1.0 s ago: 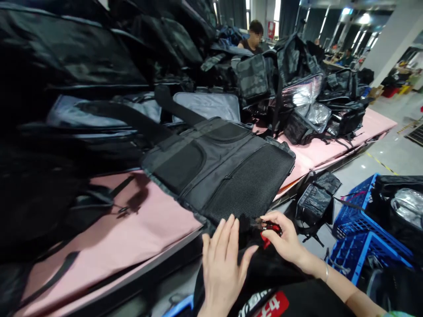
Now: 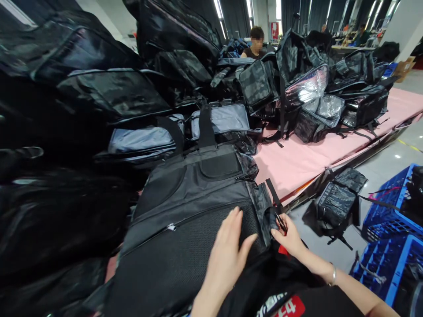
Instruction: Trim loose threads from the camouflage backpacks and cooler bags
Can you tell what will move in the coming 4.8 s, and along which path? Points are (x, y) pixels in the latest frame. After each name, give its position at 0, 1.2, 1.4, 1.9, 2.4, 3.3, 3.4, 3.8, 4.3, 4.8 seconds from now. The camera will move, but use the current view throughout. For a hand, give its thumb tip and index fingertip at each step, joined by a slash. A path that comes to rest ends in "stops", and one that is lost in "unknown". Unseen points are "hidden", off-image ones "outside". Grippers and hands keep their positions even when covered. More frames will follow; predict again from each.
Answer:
camouflage cooler backpack: (192, 225) (203, 217) (201, 221) (198, 218) (209, 205) (213, 214) (209, 214) (216, 211) (214, 221) (217, 235)
thread snips with red ribbon: (281, 224) (287, 236) (283, 223) (256, 239) (289, 210) (288, 228) (288, 227) (288, 227) (287, 248) (270, 216)
left hand: (250, 236)/(243, 213) (194, 263)/(186, 259) (242, 246)/(240, 242) (247, 250)/(245, 242) unknown
right hand: (273, 231)/(278, 227) (279, 240)/(285, 237) (284, 229)/(282, 225) (260, 242)/(258, 238) (283, 215)/(285, 213) (280, 241)/(282, 231) (280, 241)/(281, 229) (280, 240)/(282, 230) (278, 266)/(286, 252) (266, 221)/(264, 215)

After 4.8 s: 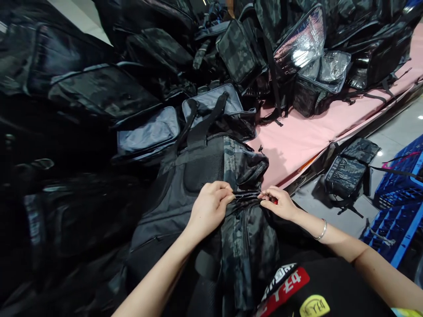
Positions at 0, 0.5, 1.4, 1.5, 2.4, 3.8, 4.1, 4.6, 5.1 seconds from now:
camouflage cooler backpack: (211, 220) (221, 211) (211, 223) (212, 222) (220, 224) (224, 211) (223, 211) (223, 212) (226, 212)
thread snips with red ribbon: (266, 197) (275, 200) (260, 235) (259, 231) (189, 197) (235, 213) (235, 209) (236, 197) (236, 198)
left hand: (232, 193)/(232, 202) (154, 202)/(167, 205) (159, 216)/(166, 215) (155, 215)/(164, 214) (149, 221)/(157, 219) (195, 185)/(199, 187) (197, 188)/(204, 185) (203, 190)/(208, 184) (206, 188)/(210, 184)
right hand: (262, 202)/(260, 197) (252, 213)/(258, 202) (246, 231)/(241, 229) (248, 228)/(241, 226) (187, 205)/(189, 196) (224, 229)/(220, 195) (223, 228)/(222, 196) (239, 196)/(217, 188) (243, 196)/(221, 187)

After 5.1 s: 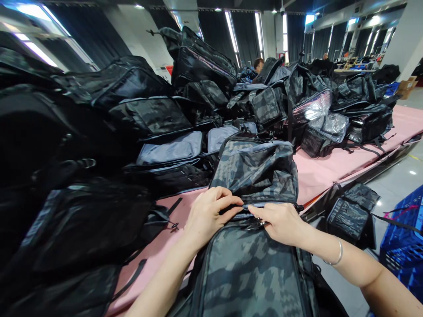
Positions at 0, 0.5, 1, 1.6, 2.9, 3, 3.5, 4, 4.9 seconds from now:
thread snips with red ribbon: (260, 221) (264, 201) (257, 189) (255, 185) (246, 185) (247, 185) (249, 186) stops
left hand: (240, 206)/(240, 204) (239, 204)/(239, 205) (240, 206)/(243, 201) (238, 210)/(245, 207) (248, 203)/(252, 214) (249, 201)/(252, 212) (249, 207)/(253, 212) (246, 210)/(250, 217) (238, 215)/(242, 210)
right hand: (266, 219)/(248, 208) (261, 204)/(252, 201) (255, 197)/(261, 202) (253, 196)/(261, 198) (243, 195)/(248, 199) (245, 195)/(250, 199) (247, 196)/(252, 199) (245, 200)/(252, 203) (247, 197)/(254, 202)

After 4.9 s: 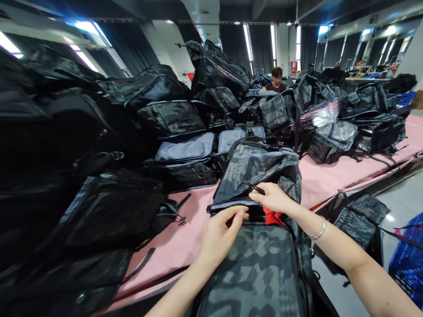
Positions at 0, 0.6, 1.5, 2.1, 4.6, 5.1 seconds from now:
camouflage cooler backpack: (254, 233) (253, 230) (252, 230) (252, 231) (245, 215) (244, 199)
thread snips with red ribbon: (255, 188) (248, 195) (242, 203) (241, 204) hidden hidden
left hand: (241, 211)/(245, 208) (221, 214)/(227, 210) (220, 214)/(226, 210) (220, 213)/(225, 210) (257, 193)/(257, 187) (222, 199)/(232, 197)
right hand: (250, 195)/(257, 200) (251, 201)/(248, 193) (248, 204)/(249, 202) (249, 204)/(249, 203) unknown

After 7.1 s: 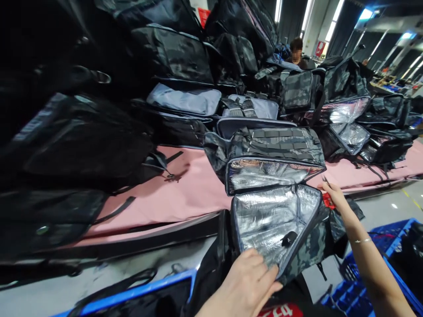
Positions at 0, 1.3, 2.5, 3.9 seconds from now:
camouflage cooler backpack: (274, 194) (256, 184) (238, 191) (298, 198)
thread snips with red ribbon: (327, 182) (341, 189) (257, 207) (387, 191)
left hand: (279, 283)/(280, 274) (232, 20)/(172, 10) unknown
right hand: (322, 184)/(320, 188) (336, 190)/(334, 184) (248, 207)/(248, 216) (353, 191)/(365, 195)

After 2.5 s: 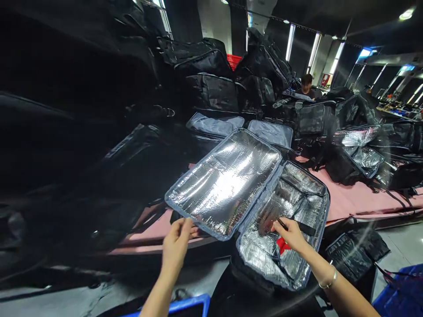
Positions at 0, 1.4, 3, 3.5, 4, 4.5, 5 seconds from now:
camouflage cooler backpack: (264, 207) (327, 215) (274, 226) (266, 205) (271, 207) (270, 204) (277, 205)
thread snips with red ribbon: (282, 224) (412, 211) (381, 215) (343, 184) (265, 151) (265, 202) (288, 240)
right hand: (274, 223)/(273, 233) (379, 210)/(391, 215) (355, 219)/(354, 215) (328, 186)/(328, 186) (254, 160)/(251, 158) (258, 209)/(256, 212) (283, 238)/(277, 238)

